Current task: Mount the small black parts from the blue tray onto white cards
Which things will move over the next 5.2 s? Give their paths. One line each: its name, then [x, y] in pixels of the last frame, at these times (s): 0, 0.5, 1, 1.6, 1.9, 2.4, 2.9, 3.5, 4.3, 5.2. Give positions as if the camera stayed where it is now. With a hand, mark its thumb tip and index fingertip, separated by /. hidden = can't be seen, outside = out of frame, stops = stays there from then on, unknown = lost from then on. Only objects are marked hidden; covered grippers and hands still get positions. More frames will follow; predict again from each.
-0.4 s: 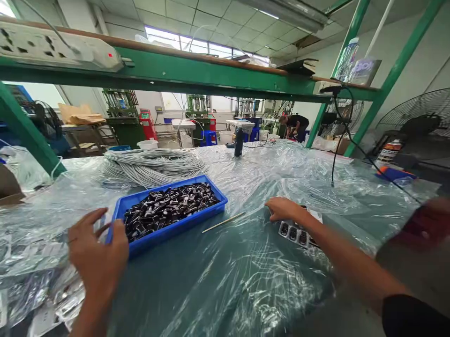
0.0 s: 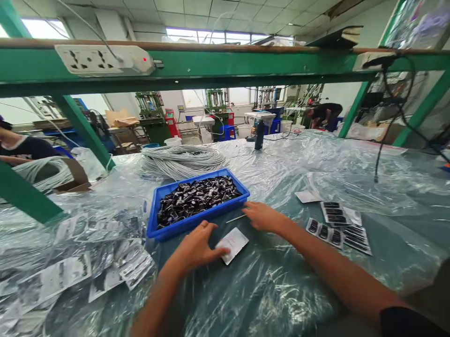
thin wooden stick: [238, 218] [251, 197] [244, 211] [231, 208] [240, 209] [241, 205] [239, 212] [266, 217] stops
white blister card: [232, 244] [234, 240] [231, 243] [223, 249] [226, 246] [224, 244] [220, 243] [209, 216] [165, 206] [159, 213]
left hand: [228, 249]/[219, 231] [240, 251]/[233, 237] [241, 251]/[233, 238] [243, 257]/[232, 240] [242, 252]/[230, 241] [235, 255]/[227, 244] [236, 253]/[230, 246] [212, 217]/[209, 211] [165, 209]/[165, 206] [165, 211]/[162, 211]
right hand: [250, 221]/[241, 219] [238, 196]/[244, 211] [227, 216]/[240, 228] [218, 213]/[227, 229] [222, 217]/[233, 232] [224, 205]/[231, 221] [218, 219]/[230, 233] [222, 222]/[214, 212] [183, 210]/[177, 198] [189, 202]/[185, 199]

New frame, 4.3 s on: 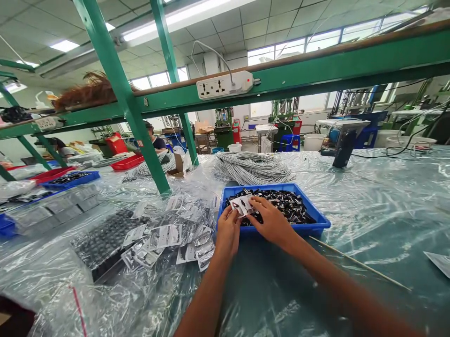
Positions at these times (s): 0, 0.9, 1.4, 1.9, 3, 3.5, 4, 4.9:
thin wooden stick: [359, 262] [359, 262] [359, 262] [359, 262] hidden hidden hidden [329, 225]
white blister card: [242, 205] [234, 209] [234, 213] [236, 209] hidden hidden hidden hidden
white blister card: [439, 263] [439, 263] [439, 263] [439, 263] hidden hidden [311, 276] [317, 270]
right hand: [251, 212]/[246, 200] [257, 206]/[252, 202] [244, 220]/[237, 204] [252, 208]/[245, 202] unknown

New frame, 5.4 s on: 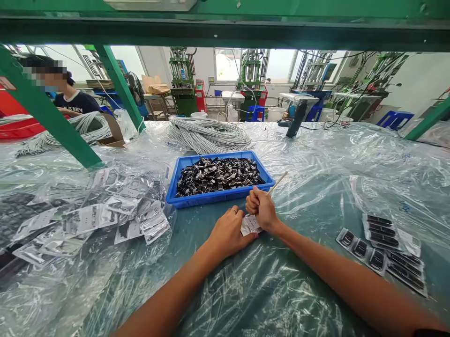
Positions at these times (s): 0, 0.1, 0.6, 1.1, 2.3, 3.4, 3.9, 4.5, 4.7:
thin wooden stick: [276, 185] [275, 186] [266, 193] [269, 191] [262, 169] [290, 231] stops
white blister card: [250, 225] [250, 225] [247, 226] [248, 224] [246, 211] [178, 174] [181, 174] [178, 181] [177, 181]
left hand: [255, 234]/[245, 223] [256, 235]/[247, 223] [256, 233]/[245, 225] [254, 236]/[245, 223] [250, 225]/[245, 204] [192, 181]/[192, 172] [185, 178]/[184, 175] [190, 179]/[190, 177] [191, 181]/[191, 179]
right hand: [251, 184]/[259, 204] [250, 185]/[258, 205] [247, 203]/[261, 216] [247, 187]/[255, 207] [256, 188]/[268, 194] [191, 184]/[188, 178] [216, 175]/[213, 174] [193, 191]/[187, 175] [192, 189]/[189, 178]

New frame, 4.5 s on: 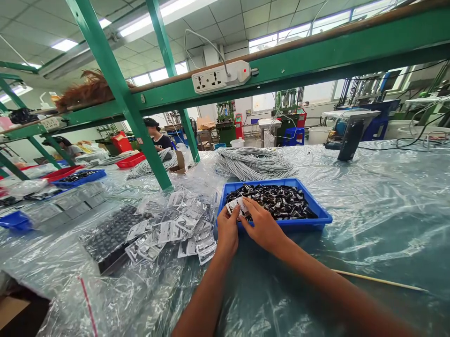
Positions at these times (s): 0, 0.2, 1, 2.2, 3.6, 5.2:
thin wooden stick: [376, 280] [376, 280] [376, 280] [376, 280] [417, 245] hidden
white blister card: [236, 207] [236, 207] hidden [180, 199] hidden hidden
white blister card: hidden hidden hidden hidden [330, 277] [319, 280]
right hand: [242, 215]/[236, 200] [242, 214]/[239, 203] [251, 205]/[247, 197] [305, 216]/[295, 216] [357, 231]/[367, 255] [322, 228]/[331, 254]

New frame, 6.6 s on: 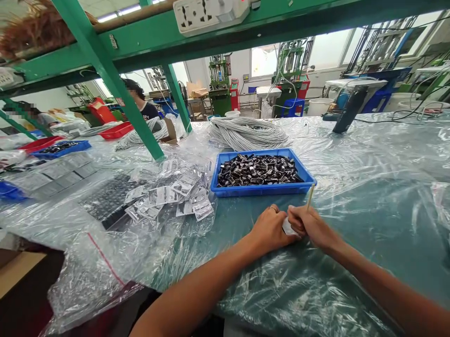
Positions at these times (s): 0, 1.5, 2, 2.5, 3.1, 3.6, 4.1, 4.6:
thin wooden stick: [309, 199] hidden hidden hidden [330, 214] stops
white blister card: [290, 227] hidden hidden [235, 178] [227, 170] [231, 174] stops
left hand: [302, 240]/[291, 226] [280, 201]/[277, 192] unknown

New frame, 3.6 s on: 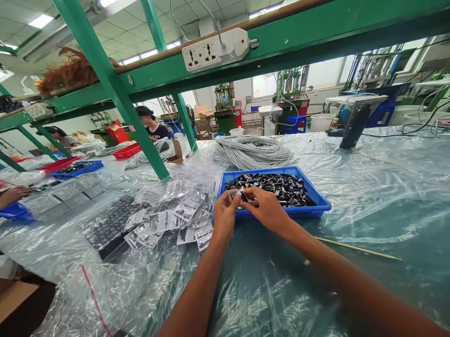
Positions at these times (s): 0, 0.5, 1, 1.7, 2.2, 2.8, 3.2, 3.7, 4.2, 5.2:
thin wooden stick: [356, 248] [356, 248] [356, 248] [356, 248] [356, 248] [356, 248] [356, 248] [346, 257] [351, 247] [369, 215]
white blister card: [236, 197] [233, 197] [236, 198] [230, 197] [216, 193] [218, 195] [167, 192] hidden hidden hidden
white blister card: hidden hidden hidden hidden hidden hidden hidden outside outside [317, 255]
left hand: [241, 194]/[240, 192] [232, 193]/[231, 196] [241, 195]/[240, 195] [238, 194]/[231, 191] [226, 191]/[219, 188] [225, 193]/[220, 188] [172, 194]/[156, 183] [178, 190]/[167, 179] [218, 187]/[211, 173] [312, 272]/[309, 246]
right hand: [242, 201]/[240, 196] [250, 202]/[247, 206] [250, 204]/[250, 206] [240, 203]/[234, 191] [239, 201]/[239, 196] [251, 210]/[252, 215] [263, 185]/[256, 177] [372, 265]/[354, 265] outside [329, 204]/[337, 233]

